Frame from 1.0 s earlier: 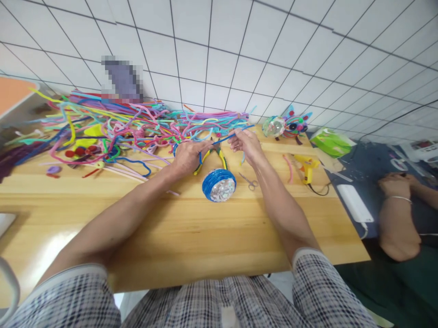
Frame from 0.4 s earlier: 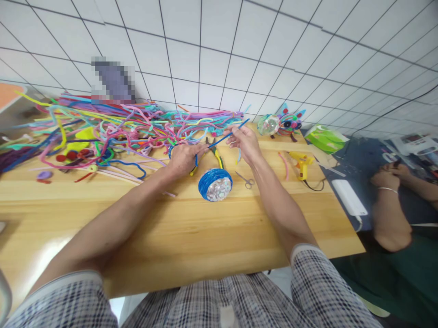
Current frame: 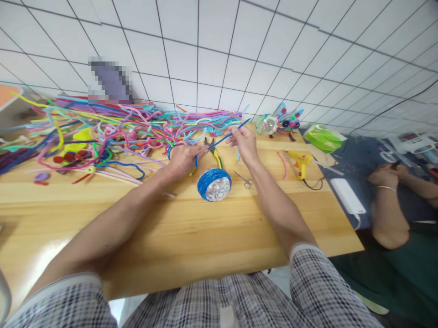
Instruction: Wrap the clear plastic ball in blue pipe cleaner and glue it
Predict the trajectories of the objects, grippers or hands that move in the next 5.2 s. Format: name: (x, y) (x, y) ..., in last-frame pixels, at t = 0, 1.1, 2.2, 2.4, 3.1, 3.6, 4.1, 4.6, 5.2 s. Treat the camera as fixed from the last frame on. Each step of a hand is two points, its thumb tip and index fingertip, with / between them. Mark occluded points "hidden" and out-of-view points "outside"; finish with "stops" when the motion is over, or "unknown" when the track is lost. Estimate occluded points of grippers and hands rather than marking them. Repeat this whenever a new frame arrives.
right hand: (231, 121)/(229, 130) (237, 115)/(235, 127) (241, 114)/(235, 132) (242, 114)/(240, 133) (251, 109)/(241, 130) (231, 117)/(226, 136) (226, 123)/(221, 137) (232, 118)/(227, 135) (241, 115)/(233, 132)

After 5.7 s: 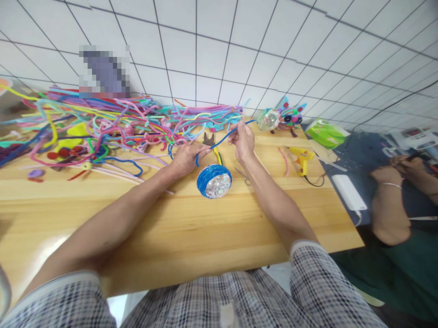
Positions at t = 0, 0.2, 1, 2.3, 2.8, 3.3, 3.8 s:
blue pipe cleaner: (227, 135) (226, 135) (234, 130) (239, 130) (239, 127) (237, 126) (242, 125)
blue pipe cleaner: (197, 159) (195, 158) (193, 148) (192, 153) stops
left hand: (210, 149)/(211, 153) (209, 147)/(210, 151) (203, 140)/(201, 148) (210, 148)/(209, 142) (210, 148)/(200, 157) stops
right hand: (243, 112)/(232, 129) (229, 117)/(223, 135) (249, 108)/(238, 128) (255, 103)/(244, 125) (243, 106)/(232, 126) (235, 107)/(229, 129) (243, 104)/(236, 126)

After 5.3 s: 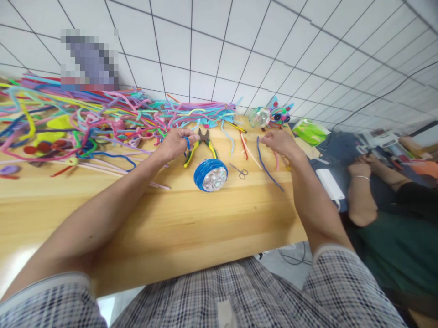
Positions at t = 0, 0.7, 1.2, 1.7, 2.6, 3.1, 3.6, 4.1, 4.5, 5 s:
blue pipe cleaner: (188, 143) (184, 134) (192, 133) (195, 130) (197, 130) (196, 127) (198, 129) stops
left hand: (201, 138)/(193, 146) (187, 136)/(193, 130) (192, 136)/(188, 146) (195, 138)/(186, 147) (200, 133)/(192, 143) (198, 127)/(191, 138) (202, 134)/(196, 142) stops

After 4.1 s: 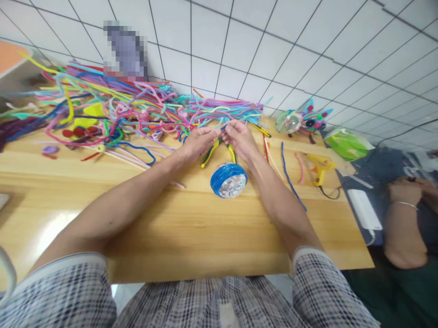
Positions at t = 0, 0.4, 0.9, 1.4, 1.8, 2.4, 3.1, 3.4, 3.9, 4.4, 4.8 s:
left hand: (225, 131)/(216, 140) (226, 135)/(217, 144) (225, 131)/(217, 141) (228, 141)/(214, 150) (228, 136)/(220, 146) (228, 135)/(218, 145) (228, 138)/(212, 149) (228, 139)/(215, 148) (225, 138)/(218, 146) (224, 143)/(212, 151) (223, 140)/(213, 149)
right hand: (223, 124)/(225, 127) (223, 124)/(226, 130) (223, 121)/(225, 129) (223, 120)/(226, 130) (221, 122)/(223, 134) (223, 122)/(224, 135) (224, 122)/(228, 136) (225, 120)/(229, 134) (232, 116)/(234, 131) (223, 121)/(223, 136) (232, 114)/(229, 133)

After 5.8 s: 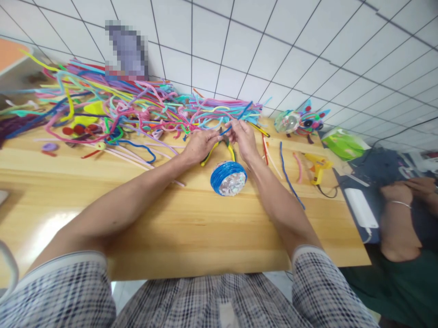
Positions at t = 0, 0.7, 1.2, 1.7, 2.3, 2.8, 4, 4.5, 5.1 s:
blue pipe cleaner: (226, 131) (224, 128) (224, 129) (224, 131) (223, 128) (224, 130) (235, 124) (237, 122) (241, 116)
right hand: (232, 114)/(227, 129) (243, 108)/(234, 128) (244, 108)/(239, 127) (242, 106)/(238, 122) (245, 105)/(238, 116) (239, 107)/(236, 124) (244, 105)/(239, 122) (228, 116)/(234, 132) (238, 107)/(233, 124)

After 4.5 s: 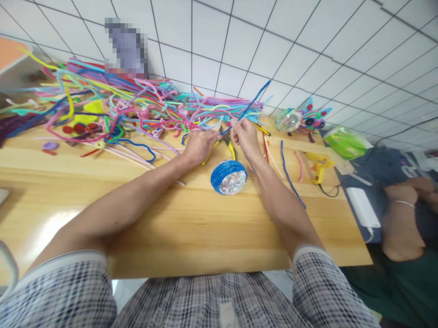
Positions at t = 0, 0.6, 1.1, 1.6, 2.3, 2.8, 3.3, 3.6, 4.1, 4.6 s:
blue pipe cleaner: (238, 120) (242, 114) (257, 111) (258, 113) (261, 111) (241, 116) (244, 114) (241, 115) (227, 109) (214, 102)
left hand: (219, 136)/(215, 145) (222, 137)/(212, 145) (223, 136)/(215, 146) (224, 134)/(216, 145) (226, 142)/(216, 152) (231, 126)/(225, 144) (235, 140)/(220, 145) (233, 132)/(225, 145) (230, 130)/(219, 138) (225, 124)/(213, 127)
right hand: (229, 114)/(235, 131) (238, 105)/(234, 122) (254, 103)/(246, 117) (259, 101)/(250, 118) (265, 102)/(252, 113) (235, 116)/(233, 126) (233, 111)/(235, 124) (233, 112)/(234, 125) (227, 118)/(226, 128) (221, 127)/(227, 128)

